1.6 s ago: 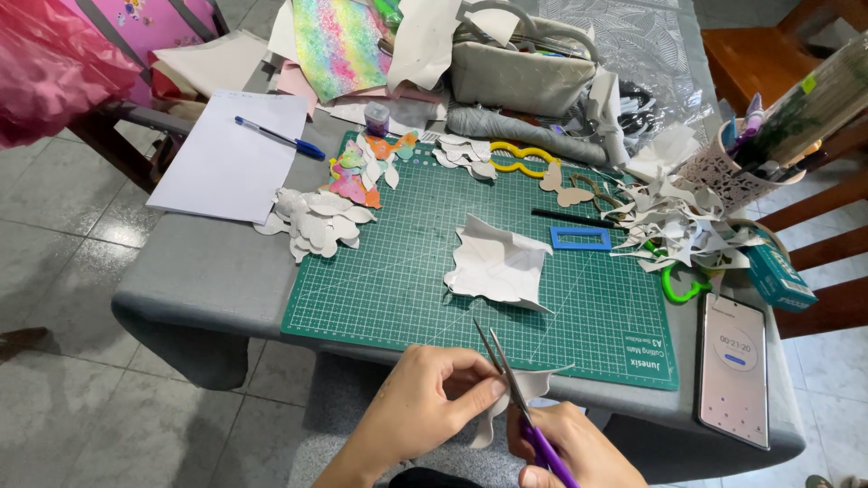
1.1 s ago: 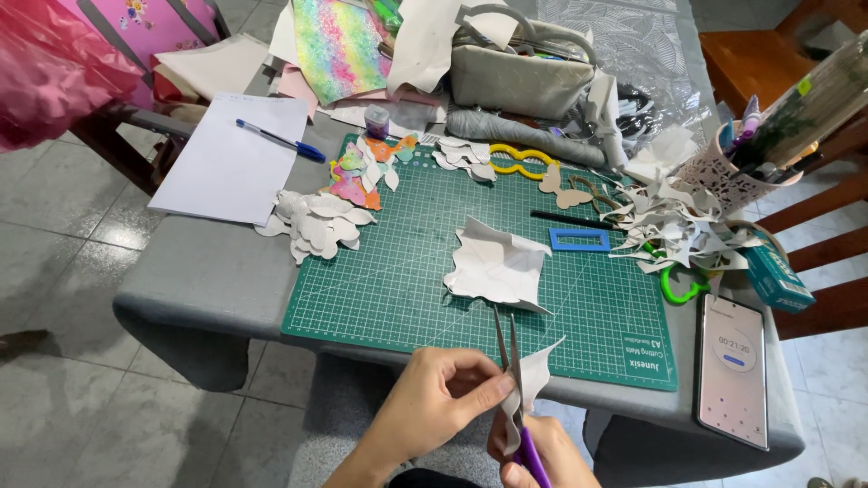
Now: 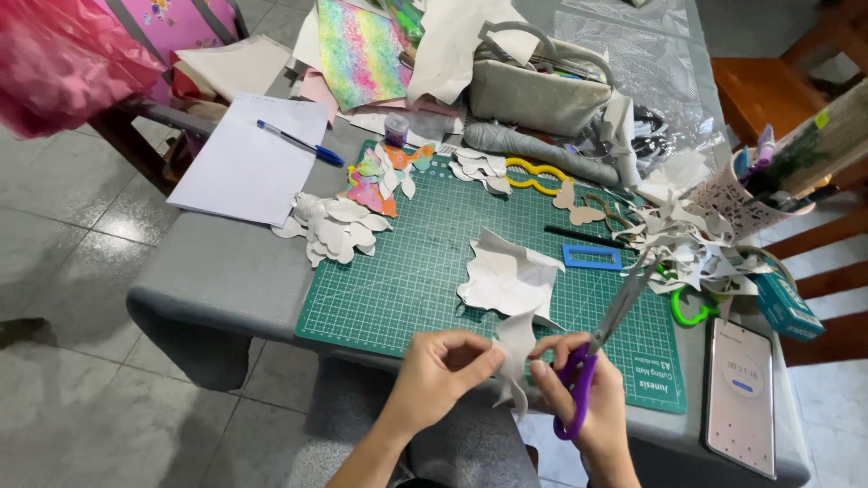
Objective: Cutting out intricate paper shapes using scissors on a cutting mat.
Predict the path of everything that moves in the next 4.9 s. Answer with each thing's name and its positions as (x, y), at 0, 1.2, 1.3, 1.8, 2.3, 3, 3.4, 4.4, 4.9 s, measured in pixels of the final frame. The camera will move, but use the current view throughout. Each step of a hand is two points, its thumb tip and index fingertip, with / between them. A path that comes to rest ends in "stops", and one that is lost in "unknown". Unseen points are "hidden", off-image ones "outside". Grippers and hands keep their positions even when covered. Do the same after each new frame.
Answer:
purple-handled scissors: (595, 342) (543, 352) (551, 352) (586, 321) (574, 365) (505, 415) (507, 415) (512, 413) (514, 414)
small wavy white paper shape: (513, 358) (491, 357) (487, 353) (512, 375) (497, 345) (489, 337) (489, 340) (487, 349) (486, 349)
left hand: (502, 355)/(504, 359) (492, 344)/(492, 346) (483, 343)/(486, 341) (506, 407)/(506, 411) (500, 379)/(504, 382) (498, 372)/(488, 386) (500, 374)/(488, 391) (505, 379)/(494, 395) (502, 377)/(481, 400)
right hand: (533, 364)/(556, 367) (492, 383)/(519, 376) (501, 381)/(531, 378) (524, 342)/(553, 344) (513, 380)/(546, 384) (482, 457)/(484, 438) (485, 462)/(489, 449) (496, 466)/(491, 459) (498, 453)/(496, 464)

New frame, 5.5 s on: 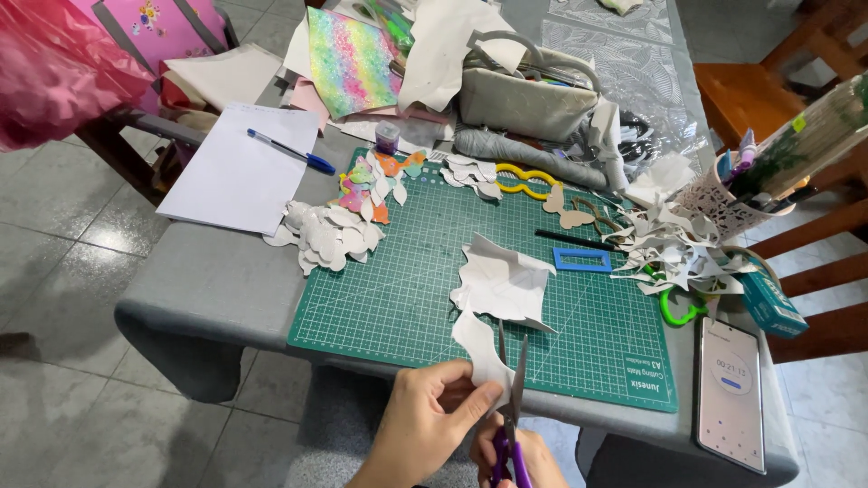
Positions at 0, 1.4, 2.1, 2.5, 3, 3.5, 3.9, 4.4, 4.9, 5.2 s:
small wavy white paper shape: (484, 358) (496, 363) (502, 369) (507, 371) (510, 377) (512, 380) (516, 383) stops
left hand: (501, 388)/(478, 412) (503, 384)/(493, 399) (500, 382)/(501, 402) (502, 388)/(498, 409) (500, 397)/(493, 417) (504, 398)/(499, 416) (512, 388)/(512, 397) (515, 392)/(513, 403) (514, 380)/(512, 380) (517, 385)/(514, 398)
right hand: (499, 472)/(495, 465) (508, 483)/(504, 469) (501, 482)/(509, 475) outside/(511, 476) (497, 486)/(519, 477) outside/(526, 481) (512, 486)/(518, 474) (503, 479)/(505, 474) (504, 482)/(504, 471) (507, 478)/(493, 470)

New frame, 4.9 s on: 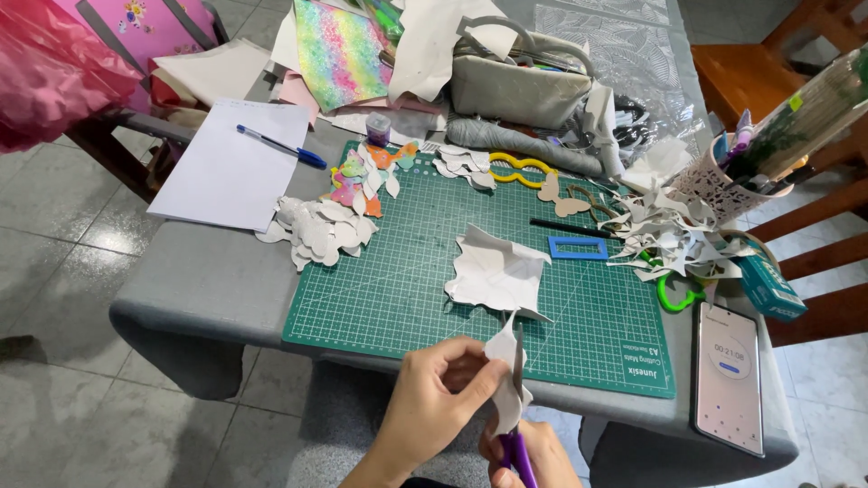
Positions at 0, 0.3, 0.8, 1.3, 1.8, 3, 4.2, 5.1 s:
small wavy white paper shape: (507, 375) (512, 376) (507, 377) (509, 380) (502, 383) (497, 393) (494, 401) (504, 408)
left hand: (507, 369)/(504, 369) (510, 374)/(508, 387) (505, 374)/(503, 376) (510, 372)/(510, 382) (506, 366)/(508, 369) (507, 377)/(510, 389) (502, 380)/(504, 392) (511, 376)/(512, 392)
right hand: (499, 470)/(501, 459) (500, 466)/(489, 459) (504, 468)/(507, 463) (505, 470)/(497, 458) (502, 468)/(508, 461) (502, 467)/(514, 463) (521, 479)/(530, 465) (495, 461)/(487, 456)

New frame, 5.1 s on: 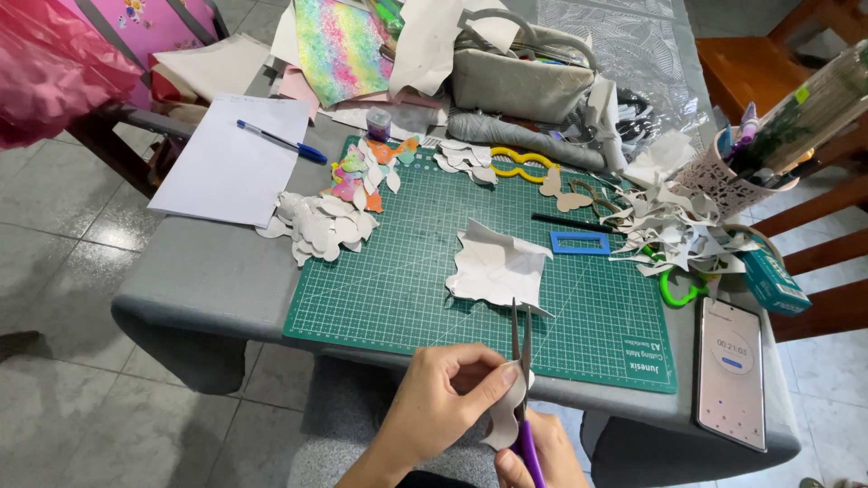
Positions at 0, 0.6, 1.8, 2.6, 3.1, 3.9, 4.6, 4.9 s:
purple-handled scissors: (523, 400) (516, 393) (529, 345) (573, 332) (719, 198) (576, 327) (518, 426) (507, 408)
small wavy white paper shape: (507, 404) (473, 381) (439, 343) (468, 363) (487, 368) (498, 328) stops
thin white paper trimming: hidden hidden (516, 370) (553, 348) hidden hidden hidden hidden
left hand: (514, 371)/(515, 387) (495, 366)/(483, 379) (428, 347)/(440, 351) (468, 373)/(472, 352) (495, 374)/(501, 372) (488, 353)/(476, 349) (484, 342)/(486, 346) (494, 360)/(492, 360)
right hand: (498, 456)/(490, 451) (512, 464)/(521, 441) (552, 359)/(547, 353) (582, 358)/(590, 344) (700, 219)/(728, 214) (517, 348)/(550, 352) (498, 446)/(507, 465) (489, 463)/(501, 450)

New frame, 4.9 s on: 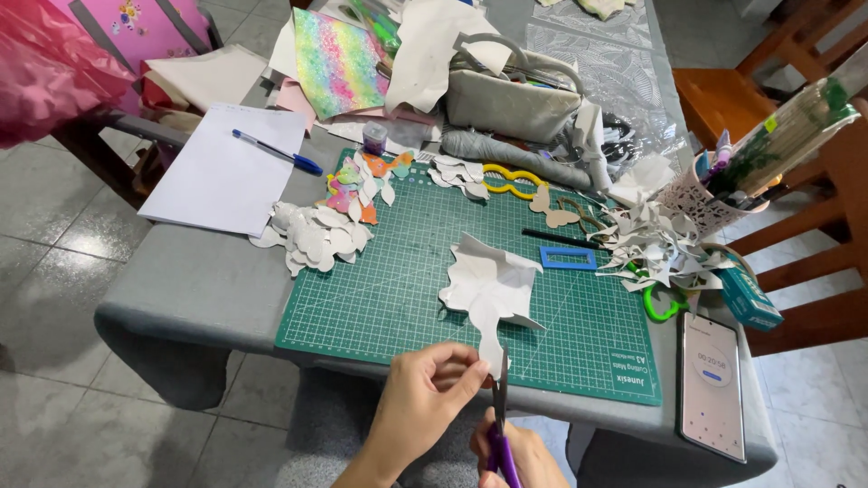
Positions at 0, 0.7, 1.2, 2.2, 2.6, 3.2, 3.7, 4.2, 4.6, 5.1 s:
purple-handled scissors: (499, 418) (505, 415) (509, 417) (514, 415) (515, 417) (515, 415) (520, 411) stops
small wavy white paper shape: (488, 339) (497, 345) (497, 343) (500, 349) (500, 349) (502, 346) (508, 345) stops
left hand: (489, 369)/(486, 370) (496, 376)/(495, 381) (504, 379)/(501, 387) (504, 380)/(500, 385) (510, 380)/(507, 387) (508, 371)/(500, 345) (511, 368)/(497, 358) (513, 367)/(509, 363) (516, 367)/(509, 375) (512, 369)/(508, 376)
right hand: (483, 472)/(493, 460) (489, 474)/(496, 460) (490, 475)/(496, 463) (492, 471)/(496, 468) (493, 469)/(496, 461) (495, 471)/(502, 468) (500, 464)/(502, 458) (503, 468)/(500, 460) stops

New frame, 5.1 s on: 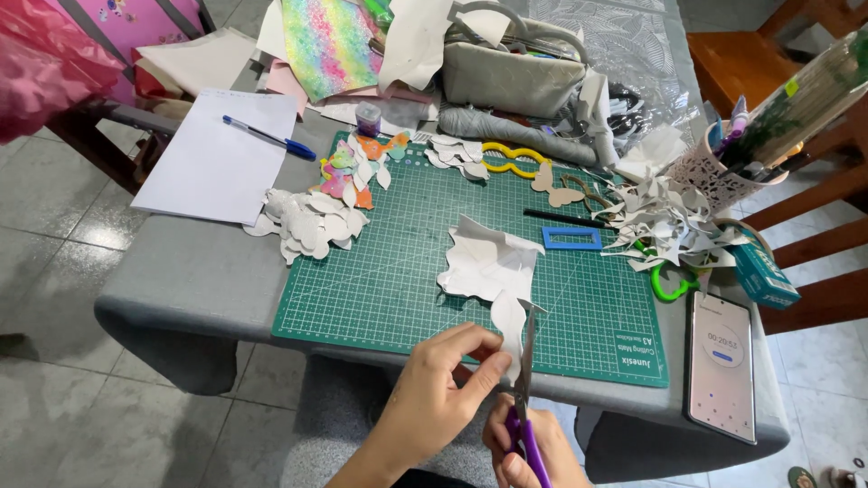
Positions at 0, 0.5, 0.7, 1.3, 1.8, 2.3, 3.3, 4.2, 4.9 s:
small wavy white paper shape: (510, 335) (514, 338) (514, 339) (522, 344) (526, 351) (523, 354) (522, 357) stops
left hand: (509, 356)/(506, 364) (509, 363)/(505, 377) (506, 363)/(500, 379) (511, 363)/(507, 380) (511, 370)/(510, 381) (508, 373)/(508, 382) (516, 359)/(514, 368) (513, 345)/(514, 349) (511, 349)/(510, 354)
right hand: (508, 458)/(508, 450) (513, 459)/(510, 450) (511, 465)/(515, 454) (508, 463)/(515, 452) (517, 471)/(515, 450) (514, 464)/(528, 456) (498, 453)/(506, 446) stops

